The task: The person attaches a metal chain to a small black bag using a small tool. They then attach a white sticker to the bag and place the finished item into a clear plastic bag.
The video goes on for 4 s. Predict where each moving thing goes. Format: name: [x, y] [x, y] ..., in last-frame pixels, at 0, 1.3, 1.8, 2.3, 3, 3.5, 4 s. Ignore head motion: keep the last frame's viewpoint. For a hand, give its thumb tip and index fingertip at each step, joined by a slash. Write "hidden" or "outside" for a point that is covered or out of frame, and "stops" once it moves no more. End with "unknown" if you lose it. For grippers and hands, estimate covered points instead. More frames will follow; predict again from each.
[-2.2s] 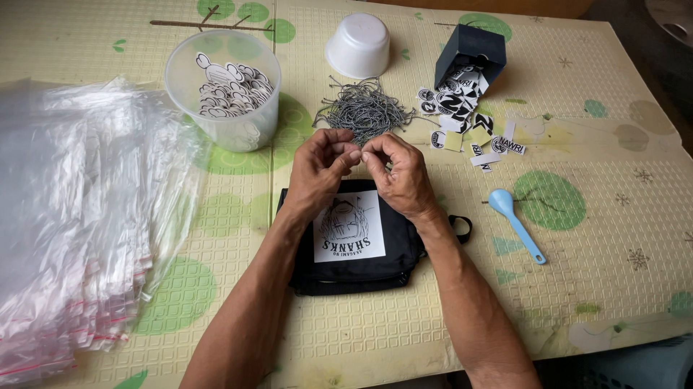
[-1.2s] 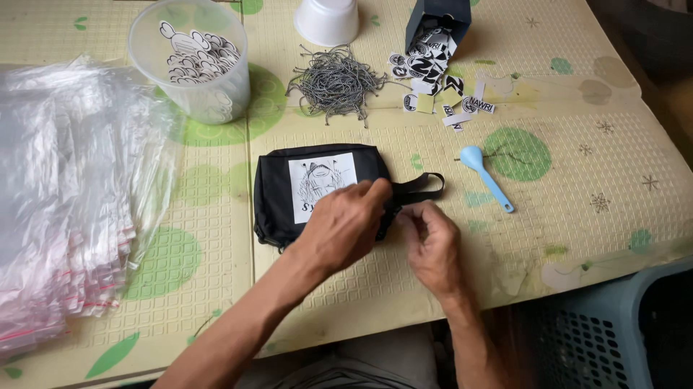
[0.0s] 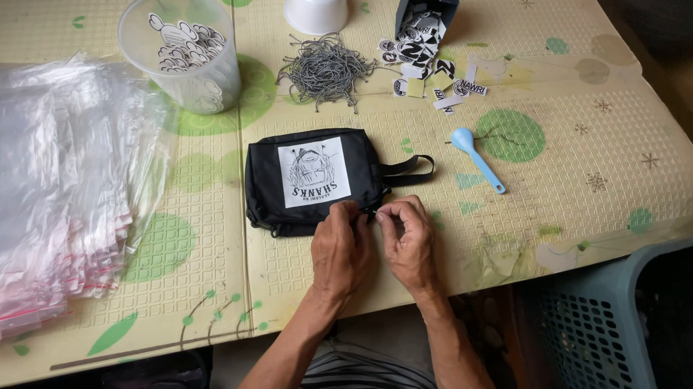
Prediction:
thin gray metal chain: [377, 213] [377, 208] [372, 208] [362, 209] [373, 208] stops
left hand: [361, 220]/[355, 209] [356, 220]/[353, 215] [354, 210]/[344, 202] [353, 203]/[341, 195] [350, 223]/[346, 208] [357, 220]/[347, 220] [366, 210]/[353, 204]
right hand: [381, 211]/[381, 214] [372, 205]/[373, 207] [371, 204]/[370, 209] [362, 207]/[364, 214] [370, 201]/[370, 207] stops

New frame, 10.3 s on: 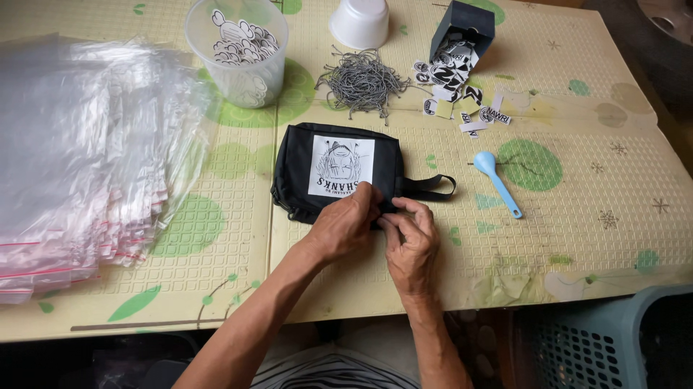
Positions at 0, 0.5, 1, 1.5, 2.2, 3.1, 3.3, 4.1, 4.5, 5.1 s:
left hand: [372, 219]/[374, 208] [368, 212]/[373, 205] [371, 205]/[375, 200] [371, 201]/[374, 197] [375, 210]/[371, 199] [373, 210]/[368, 200] [373, 209]/[368, 199] [375, 210]/[369, 201] [371, 206]/[367, 198] [371, 202]/[367, 193]
right hand: [380, 217]/[384, 221] [386, 221]/[386, 225] [385, 216]/[383, 216] [378, 212]/[377, 210] [387, 213]/[387, 211] [386, 213]/[380, 206] [384, 212]/[381, 206] [388, 216]/[378, 209] [377, 209]/[377, 207] [383, 206]/[382, 211]

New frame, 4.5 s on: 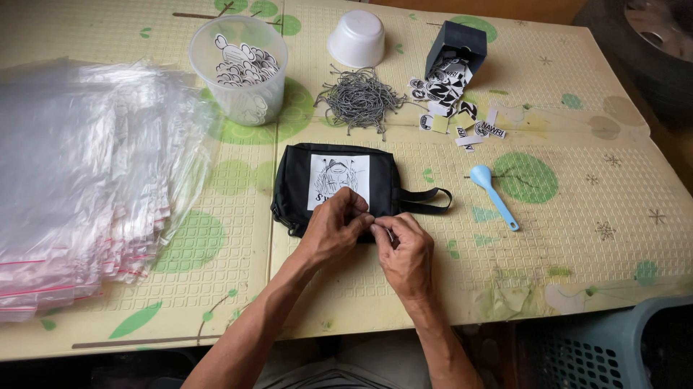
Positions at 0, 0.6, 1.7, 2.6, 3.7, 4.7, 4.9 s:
thin gray metal chain: [374, 223] [386, 224] [387, 224] [387, 224] [393, 219] stops
white die-cut sticker tag: [233, 53] [233, 53] [233, 53] hidden [359, 206] [375, 223] [374, 223]
left hand: [368, 220]/[365, 213] [368, 217]/[364, 207] [373, 221]/[375, 213] [236, 45]/[244, 26] [362, 210]/[354, 208] [368, 229]/[364, 227] [368, 231]/[366, 228]
right hand: [375, 224]/[374, 222] [380, 220]/[379, 225] [380, 222]/[380, 226] [380, 225]/[379, 229] [388, 216]/[387, 218] stops

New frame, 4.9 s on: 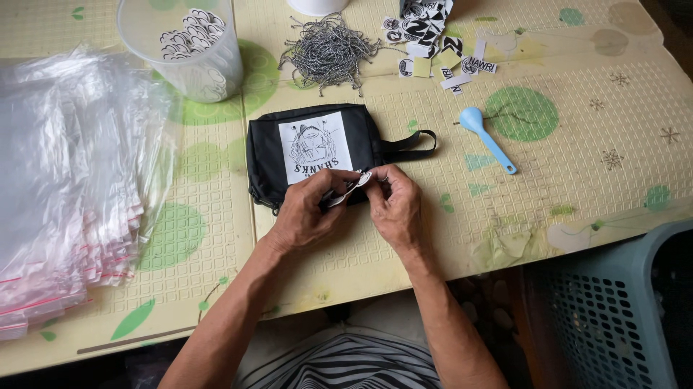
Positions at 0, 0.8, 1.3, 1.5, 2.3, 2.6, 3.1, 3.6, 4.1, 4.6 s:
thin gray metal chain: [374, 178] [368, 177] [366, 175] [368, 176] [366, 181] [365, 185] [371, 190] [381, 190] stops
white die-cut sticker tag: [351, 187] [357, 190] [365, 191] [366, 194] [358, 181] [358, 180] [364, 177] [370, 178] stops
left hand: [346, 197]/[342, 194] [348, 182]/[344, 157] [356, 179]/[357, 168] [351, 189]/[354, 182] [361, 193]/[360, 177] [361, 208]/[361, 186] [366, 194]/[366, 188] [372, 192]/[371, 189] stops
right hand: [366, 177]/[366, 179] [370, 182]/[364, 180] [373, 180]/[362, 177] [370, 180]/[362, 175] [364, 183]/[362, 182] [372, 188]/[365, 188] [375, 190]/[372, 190] [395, 189]/[383, 188] [382, 196]/[380, 187] [386, 189]/[387, 181]

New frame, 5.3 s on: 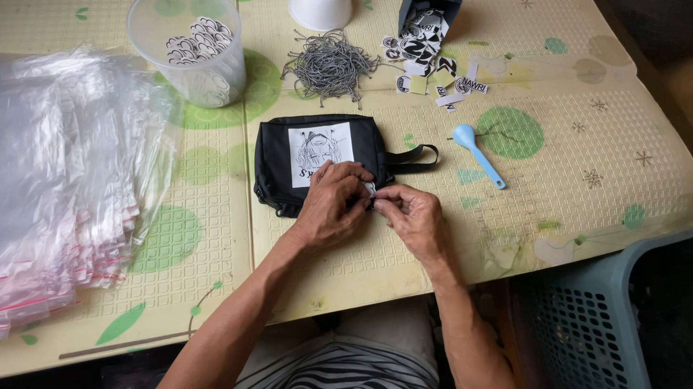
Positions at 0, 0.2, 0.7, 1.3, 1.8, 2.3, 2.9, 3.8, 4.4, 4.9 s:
right hand: [378, 202]/[375, 195] [384, 201]/[377, 196] [377, 204]/[376, 204] [388, 206]/[386, 205] [385, 201]/[383, 198] [385, 196]/[387, 190] [377, 202]/[385, 187] [377, 199]/[377, 200] [378, 202]/[396, 197] [378, 202]/[395, 199]

